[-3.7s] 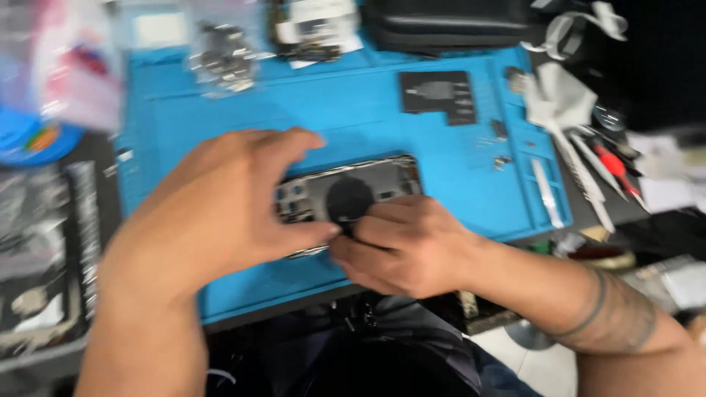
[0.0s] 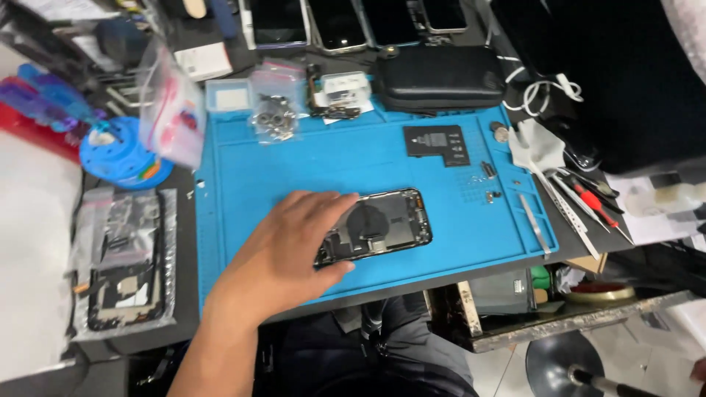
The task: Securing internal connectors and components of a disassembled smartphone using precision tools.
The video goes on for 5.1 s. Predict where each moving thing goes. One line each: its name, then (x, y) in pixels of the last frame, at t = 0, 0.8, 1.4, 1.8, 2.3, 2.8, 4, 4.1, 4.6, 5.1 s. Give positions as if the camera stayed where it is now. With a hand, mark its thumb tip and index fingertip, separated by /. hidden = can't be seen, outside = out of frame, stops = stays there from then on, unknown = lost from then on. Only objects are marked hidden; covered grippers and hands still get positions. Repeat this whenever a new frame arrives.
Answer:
opened smartphone housing: (370, 227) (349, 239) (353, 239) (354, 240) (353, 240) (352, 239) (348, 238) (348, 235) (352, 241) (352, 241)
gray metal screwdriver: hidden (405, 234) (399, 248) (399, 247) (394, 251) (391, 250) (415, 233) (422, 224) (500, 188) (533, 207)
left hand: (350, 267)/(356, 197) (319, 282)/(326, 229) (327, 285)/(331, 221) (328, 287)/(331, 223) (324, 287)/(329, 226) (324, 286)/(325, 231) (341, 277)/(343, 216) (357, 263)/(352, 224) (361, 226)/(358, 229) (383, 190)/(401, 201)
right hand: (646, 322)/(607, 323) (404, 248)/(407, 202) (399, 258)/(396, 227) (401, 258)/(399, 225) (388, 268)/(385, 241) (393, 258)/(387, 240) (415, 244)/(430, 211) (419, 233)/(446, 203) (504, 191)/(547, 155) (528, 232)/(530, 208)

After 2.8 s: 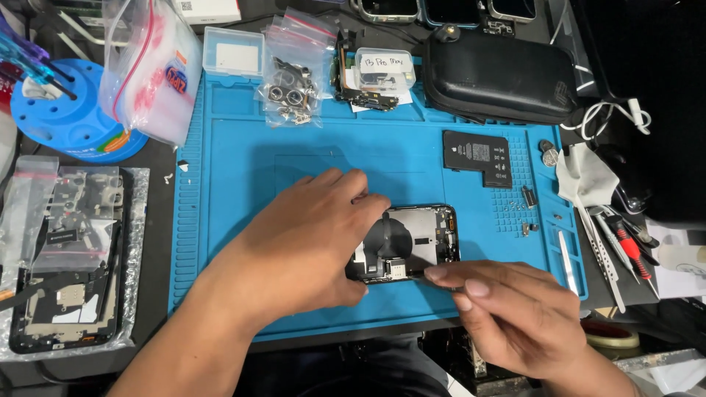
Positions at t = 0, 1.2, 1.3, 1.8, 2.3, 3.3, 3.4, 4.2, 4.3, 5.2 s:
gray metal screwdriver: (459, 288) (490, 272) (501, 262) (640, 256) (610, 256) (598, 284) stops
red and black screwdriver: (630, 249) (630, 249) (630, 249) (630, 249) (630, 249) outside outside (452, 287) (452, 288) (437, 302)
left hand: (349, 294)/(365, 230) (375, 293)/(395, 219) (402, 284)/(407, 235) (421, 242)/(411, 243) (445, 194)/(470, 218) (354, 276)/(360, 196) (351, 302)/(362, 209) (294, 214)/(319, 209) (298, 212)/(317, 215) (328, 204)/(336, 223)
right hand: (460, 300)/(465, 281) (486, 284)/(531, 257) (496, 272)/(553, 251) (642, 260)/outside (599, 284)/(608, 256) (697, 245)/outside outside/(692, 243) (442, 306)/(491, 280) (442, 305)/(491, 279) (430, 323)/(453, 303)

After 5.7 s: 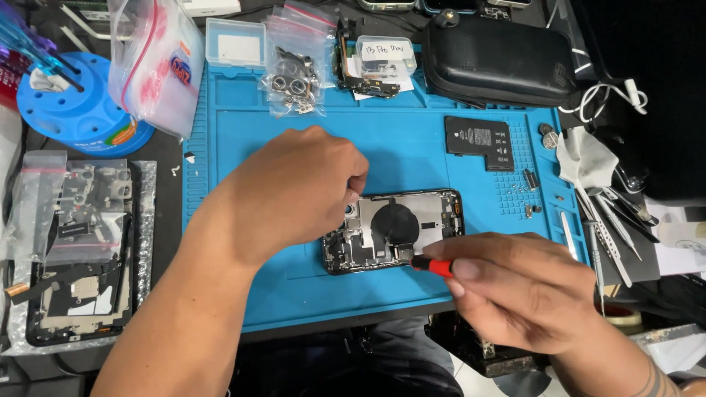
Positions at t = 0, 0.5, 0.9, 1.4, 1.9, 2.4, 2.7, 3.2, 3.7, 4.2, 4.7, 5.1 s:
red and black screwdriver: (442, 268) (452, 265) (449, 262) (443, 278) (436, 285) (441, 275) (440, 269) (437, 269) (440, 266) (440, 266) (441, 266) (448, 265)
left hand: (319, 186)/(332, 209) (313, 189)/(324, 209) (309, 189)/(321, 210) (311, 188)/(327, 212) (314, 187)/(330, 212) (310, 191)/(322, 208) (310, 190)/(324, 209) (311, 190)/(323, 208) (306, 192)/(319, 203) (314, 186)/(327, 209) (313, 188)/(332, 209) (304, 196)/(317, 208)
right hand: (451, 284)/(457, 268) (438, 282)/(487, 255) (434, 280)/(483, 254) (419, 296)/(457, 286) (417, 310)/(448, 302) (450, 288)/(464, 276) (447, 294)/(467, 267) (452, 288)/(460, 272) (453, 284)/(468, 260) (454, 284)/(467, 266) (449, 285)/(465, 267) (445, 281)/(482, 258)

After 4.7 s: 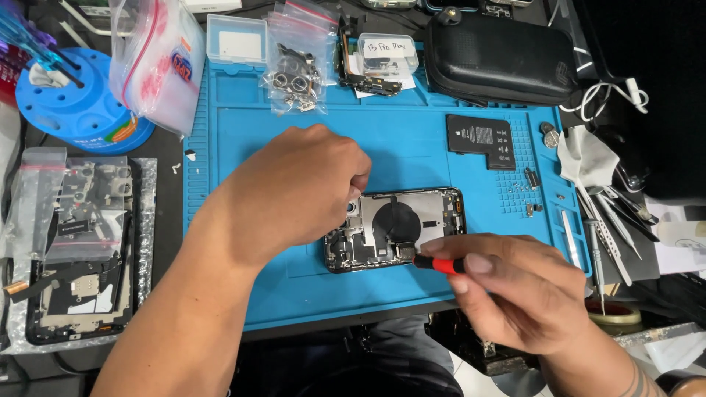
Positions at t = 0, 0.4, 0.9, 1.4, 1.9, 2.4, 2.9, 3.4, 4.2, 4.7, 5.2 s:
red and black screwdriver: (445, 265) (452, 264) (443, 266) (447, 266) (447, 267) (447, 264) (461, 265) (579, 241) (607, 234) (619, 232) (619, 232)
silver tweezers: (610, 244) (610, 244) (610, 244) (610, 244) (610, 244) (610, 244) (610, 244) (607, 233) (605, 224) (683, 191) (469, 275)
left hand: (315, 186)/(333, 207) (306, 194)/(319, 207) (314, 187)/(330, 208) (313, 187)/(326, 209) (311, 188)/(323, 208) (301, 198)/(321, 192) (297, 200)/(318, 188) (305, 196)/(319, 191) (348, 186)/(335, 213) (326, 184)/(320, 197) (303, 194)/(319, 197)
right hand: (451, 284)/(468, 265) (448, 280)/(486, 257) (434, 287)/(470, 265) (446, 282)/(476, 261) (461, 282)/(469, 272) (452, 285)/(478, 260) (463, 279)/(499, 257) (574, 247)/(624, 231) (608, 236)/(607, 221) (666, 210)/(683, 205) (439, 282)/(426, 258)

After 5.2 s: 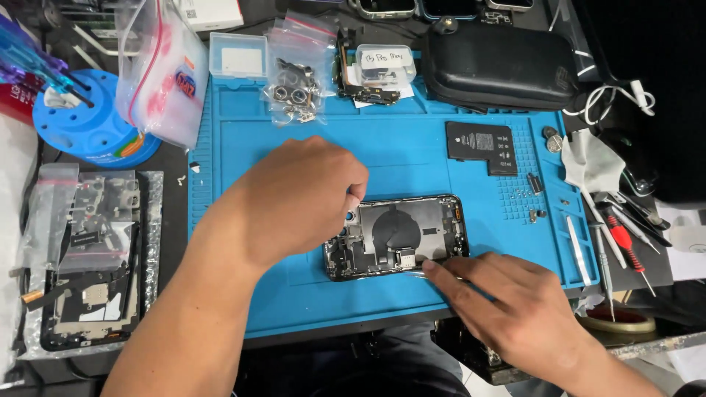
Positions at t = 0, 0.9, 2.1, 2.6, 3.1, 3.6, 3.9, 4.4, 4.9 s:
silver tweezers: (469, 283) (480, 273) (466, 278) (466, 282) (466, 284) (466, 284) (467, 285) (466, 286) (463, 279)
right hand: (441, 289)/(426, 265) (461, 275)/(444, 253) (443, 281)/(419, 261) (444, 288)/(422, 263) (441, 286)/(423, 262) (443, 287)/(424, 263) (445, 291)/(426, 262) (442, 288)/(428, 262) (442, 282)/(419, 259)

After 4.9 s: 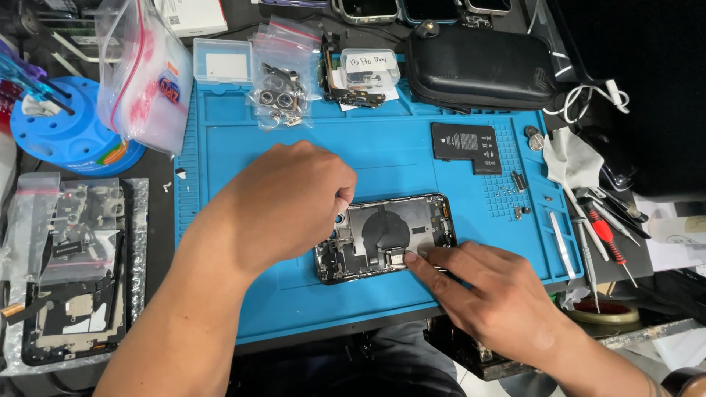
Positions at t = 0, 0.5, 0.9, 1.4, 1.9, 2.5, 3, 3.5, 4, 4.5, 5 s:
silver tweezers: (448, 273) (444, 271) (461, 266) (549, 216) (615, 211) (611, 228) (633, 223) stops
flat metal pry tool: (561, 245) (561, 245) (561, 245) (561, 245) (561, 245) (561, 245) (561, 245) (561, 245) (566, 234) (582, 246) (441, 218)
left hand: (290, 210)/(308, 202) (292, 207)/(308, 200) (294, 204)/(306, 200) (303, 198)/(307, 212) (296, 203)/(307, 216) (351, 213)/(346, 211) (369, 260)/(378, 240) (366, 243)/(359, 256) (366, 233)/(357, 262) (351, 239)/(354, 266) (363, 249)/(360, 257)
right hand: (429, 279)/(407, 256) (426, 276)/(406, 255) (445, 277)/(429, 255) (546, 222)/(532, 201) (607, 227)/(601, 192) (589, 232)/(606, 210) (488, 281)/(485, 251) (626, 261)/(634, 244) (568, 268)/(567, 241) (544, 264)/(542, 252) (429, 239)/(432, 239)

